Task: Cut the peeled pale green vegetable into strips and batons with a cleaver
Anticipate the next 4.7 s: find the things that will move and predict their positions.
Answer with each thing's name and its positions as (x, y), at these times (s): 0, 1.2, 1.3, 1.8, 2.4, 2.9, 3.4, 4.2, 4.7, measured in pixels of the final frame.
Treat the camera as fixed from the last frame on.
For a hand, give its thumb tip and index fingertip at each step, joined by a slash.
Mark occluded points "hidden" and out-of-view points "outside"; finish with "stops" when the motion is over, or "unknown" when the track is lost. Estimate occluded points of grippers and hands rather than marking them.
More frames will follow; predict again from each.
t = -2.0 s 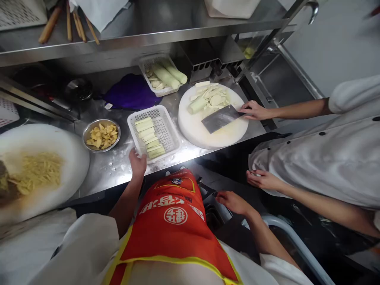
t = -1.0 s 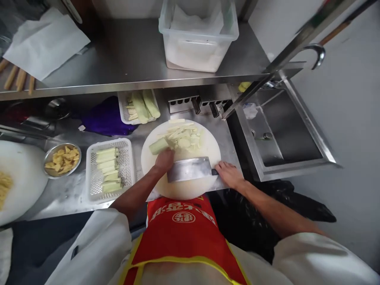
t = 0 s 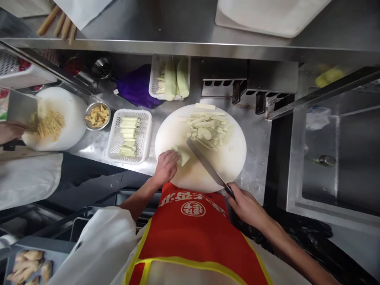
steel cleaver with black handle: (207, 165) (184, 157) (201, 170) (200, 171) (179, 166) (192, 174) (190, 176) (186, 178) (183, 179)
peeled pale green vegetable piece: (180, 156) (179, 156) (179, 154) (176, 162) stops
left hand: (174, 163)/(181, 156) (182, 162)/(180, 159) (182, 162)/(180, 158) (167, 173)/(174, 167) (173, 169)/(178, 164) (173, 170)/(177, 165) (172, 174)/(174, 170) stops
right hand: (228, 192)/(223, 189) (208, 180)/(207, 179) (228, 193)/(226, 193) (229, 199)/(226, 200) (211, 194)/(208, 193) (226, 203)/(221, 203) (230, 216)/(223, 210) unknown

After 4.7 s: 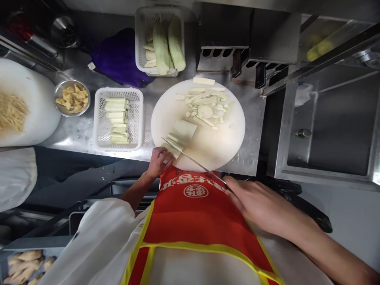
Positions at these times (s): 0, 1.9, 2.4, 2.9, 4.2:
steel cleaver with black handle: (190, 158) hidden (240, 164) (224, 160) (188, 153)
peeled pale green vegetable piece: (175, 144) (183, 136) (177, 143) (175, 145) (157, 98)
left hand: (172, 158)/(171, 153) (191, 138)/(186, 130) (196, 119)/(196, 106) (167, 155)/(171, 151) (161, 109)/(158, 95)

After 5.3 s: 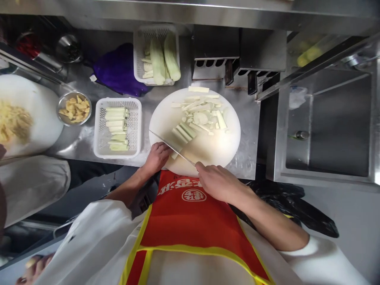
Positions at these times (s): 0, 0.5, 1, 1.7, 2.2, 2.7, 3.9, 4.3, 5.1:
steel cleaver with black handle: (175, 150) (172, 151) (169, 152) (213, 185) (177, 157) (174, 154) (221, 180) (217, 168) (225, 169)
peeled pale green vegetable piece: (175, 146) (174, 146) (174, 142) (174, 146) (174, 146) (175, 144) (174, 145) (178, 139) (175, 139)
left hand: (169, 154)/(174, 151) (167, 160)/(171, 155) (169, 159)/(170, 156) (167, 160)/(167, 154) (166, 159)/(166, 154) (167, 159)/(166, 154) (169, 162)/(168, 155) (171, 159)/(175, 155) (212, 134)/(216, 127)

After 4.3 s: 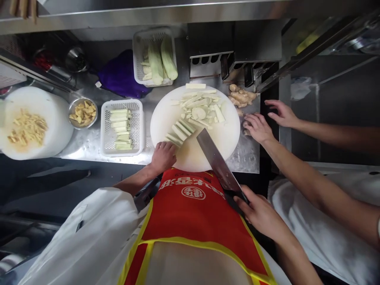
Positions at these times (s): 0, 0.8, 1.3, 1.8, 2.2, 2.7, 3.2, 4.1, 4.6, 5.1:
steel cleaver with black handle: (217, 161) (226, 163) (227, 162) (218, 167) (214, 160) (214, 155) (218, 150) (226, 149) (223, 146) (222, 146)
peeled pale green vegetable piece: (178, 135) (174, 135) (176, 139) (180, 137) (179, 138) (180, 136) (176, 143) (189, 146) (192, 144) (186, 146)
pale green vegetable strips: (186, 127) (186, 127) (186, 127) (186, 127) (186, 127) (186, 127) (186, 127) (187, 128) (160, 126) (159, 126)
left hand: (172, 156)/(176, 152) (210, 127)/(214, 120) (165, 151)/(177, 137) (175, 147)/(191, 127) (167, 153)/(182, 139) (170, 151)/(183, 137) (174, 153)/(178, 135) (187, 133)/(187, 124) (192, 144)/(189, 139) (168, 133)/(161, 129)
right hand: (235, 201)/(231, 196) (234, 196)/(235, 196) (233, 193)/(235, 197) (216, 200)/(218, 201) (209, 190)/(210, 190) (214, 187)/(216, 189) (231, 177)/(230, 178) (247, 176)/(244, 176) (245, 172)/(244, 172) (245, 170)/(243, 168)

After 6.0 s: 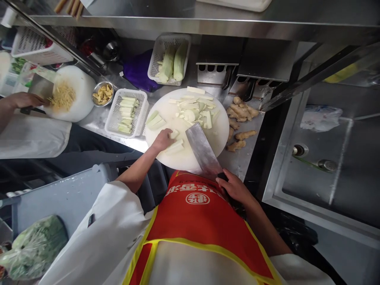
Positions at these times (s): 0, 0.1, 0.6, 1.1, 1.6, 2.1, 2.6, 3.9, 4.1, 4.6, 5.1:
steel cleaver with black handle: (204, 150) (203, 150) (203, 149) (202, 148) (196, 148) (199, 148) (196, 146) (205, 157) (200, 151) (193, 153) (201, 158)
left hand: (175, 140)/(172, 133) (175, 136)/(172, 134) (173, 138)/(173, 135) (179, 150)/(176, 140) (178, 143)/(173, 132) (176, 142)/(170, 130) unknown
right hand: (216, 178)/(218, 180) (216, 179)/(218, 180) (216, 177)/(218, 178) (215, 178)/(217, 179) (206, 176)/(211, 179) (210, 172)/(213, 173) (205, 171)/(208, 173) (216, 183)/(222, 187) (210, 178)/(212, 180) (197, 180)/(200, 183) (198, 184)/(201, 189)

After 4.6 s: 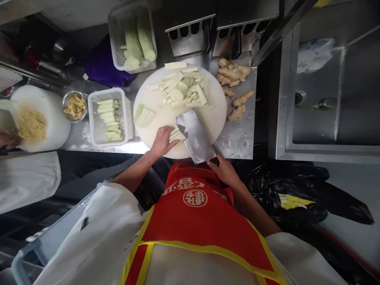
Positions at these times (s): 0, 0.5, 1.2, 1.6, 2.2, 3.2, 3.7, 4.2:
steel cleaver with black handle: (195, 137) (205, 138) (198, 139) (195, 140) (185, 139) (173, 140) (196, 132) (218, 143)
left hand: (179, 141)/(175, 128) (178, 139)/(176, 124) (188, 144)/(176, 125) (188, 145)/(178, 125) (190, 147)/(180, 125) (183, 147)/(173, 130) (192, 103)/(191, 92) (177, 122)/(175, 114)
right hand: (208, 161)/(212, 164) (211, 165)/(214, 169) (211, 166)/(215, 168) (206, 166)/(209, 167) (197, 167)/(200, 169) (185, 165)/(190, 165) (204, 158)/(210, 161) (237, 171)/(243, 173)

